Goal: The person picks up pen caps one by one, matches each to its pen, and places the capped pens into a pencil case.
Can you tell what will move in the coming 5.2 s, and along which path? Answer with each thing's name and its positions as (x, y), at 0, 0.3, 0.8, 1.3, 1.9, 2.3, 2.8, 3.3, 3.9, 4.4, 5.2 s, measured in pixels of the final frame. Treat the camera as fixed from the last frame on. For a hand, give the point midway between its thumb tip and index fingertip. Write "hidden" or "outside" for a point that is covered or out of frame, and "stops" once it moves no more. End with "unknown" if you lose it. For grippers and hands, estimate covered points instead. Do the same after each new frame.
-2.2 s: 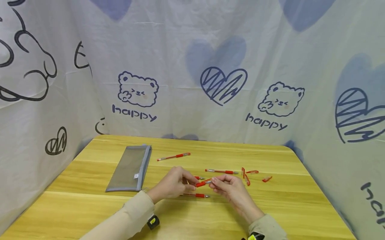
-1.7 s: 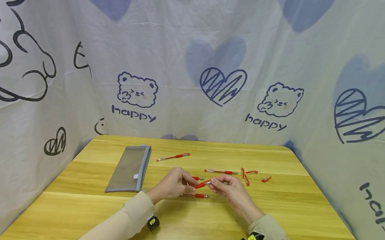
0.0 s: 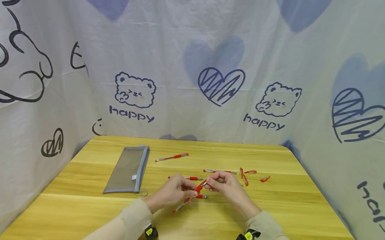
red gel pen: (190, 197) (192, 196) (191, 194) (191, 189) (181, 174) (178, 170) (176, 165) (176, 162) (181, 162) stops
red pen cap: (205, 183) (205, 183) (205, 182) (204, 181) (193, 168) (190, 165) (186, 162) stops
left hand: (197, 188) (198, 189) (198, 188) (194, 184) (184, 170) (180, 167) (178, 164) (178, 161) (176, 156) (177, 157) (183, 163)
right hand: (206, 177) (206, 178) (206, 176) (206, 174) (211, 172) (215, 171) (221, 170) (222, 170) (225, 170) (225, 168) (229, 167)

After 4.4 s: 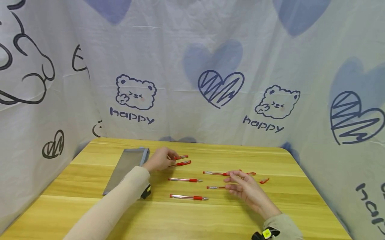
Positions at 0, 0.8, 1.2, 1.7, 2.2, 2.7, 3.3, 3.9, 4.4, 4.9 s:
red gel pen: (185, 180) (185, 180) (185, 180) (185, 180) (185, 180) (185, 180) (182, 170) (186, 174) (185, 173) (185, 165)
left hand: (177, 159) (183, 164) (185, 168) (185, 172) (185, 174) (184, 175) (182, 173) stops
right hand: (224, 170) (228, 169) (232, 168) (236, 168) (241, 167) (245, 166) (247, 164) (252, 164) (256, 164) (261, 163)

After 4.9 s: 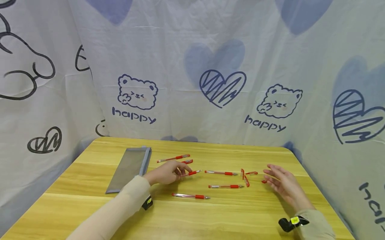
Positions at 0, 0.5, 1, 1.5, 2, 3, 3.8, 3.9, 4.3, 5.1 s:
red gel pen: (185, 175) (185, 177) (184, 181) (183, 184) (182, 184) (180, 181) (179, 181) stops
left hand: (184, 172) (183, 175) (184, 179) (181, 181) (181, 182) (179, 179) (178, 178) stops
right hand: (263, 163) (267, 165) (261, 163) (256, 164) (252, 167) (248, 171) (248, 172) (248, 173) (249, 174) (251, 171)

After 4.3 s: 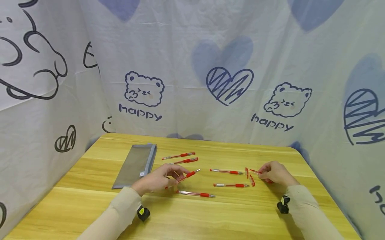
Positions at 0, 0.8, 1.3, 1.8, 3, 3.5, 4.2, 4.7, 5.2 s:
red gel pen: (183, 177) (183, 177) (183, 177) (183, 177) (188, 181) (192, 184) (195, 185) (197, 186) (198, 187)
red pen cap: (256, 171) (258, 168) (254, 169) (245, 170) (228, 175) (223, 176) (217, 178) (216, 181) (215, 183)
left hand: (183, 175) (182, 174) (182, 174) (182, 175) (188, 179) (191, 181) (194, 182) stops
right hand: (255, 173) (257, 170) (253, 171) (244, 172) (228, 174) (223, 176) (218, 177) (216, 178) (215, 179)

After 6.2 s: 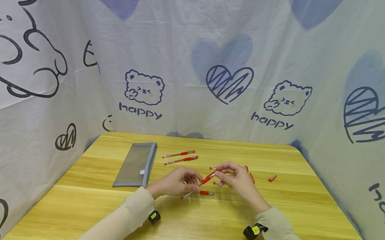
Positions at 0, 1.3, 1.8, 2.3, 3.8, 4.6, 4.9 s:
red gel pen: (199, 185) (199, 185) (197, 183) (193, 178) (186, 168) (185, 165) (184, 164)
red pen cap: (212, 174) (212, 173) (211, 173) (207, 168) (198, 163) (196, 161) (195, 161)
left hand: (199, 183) (200, 182) (198, 181) (194, 175) (187, 167) (185, 164) (184, 163)
right hand: (213, 168) (212, 169) (213, 168) (217, 167) (238, 170) (241, 170) (242, 170)

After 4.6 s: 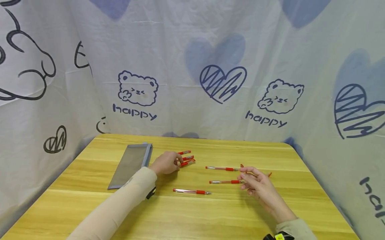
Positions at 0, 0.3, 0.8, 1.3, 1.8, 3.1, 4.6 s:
left hand: (181, 165) (180, 164) (180, 163) (181, 163) (188, 168) (190, 184) (189, 187)
right hand: (236, 169) (238, 169) (241, 169) (243, 169) (248, 168) (261, 165) (256, 166)

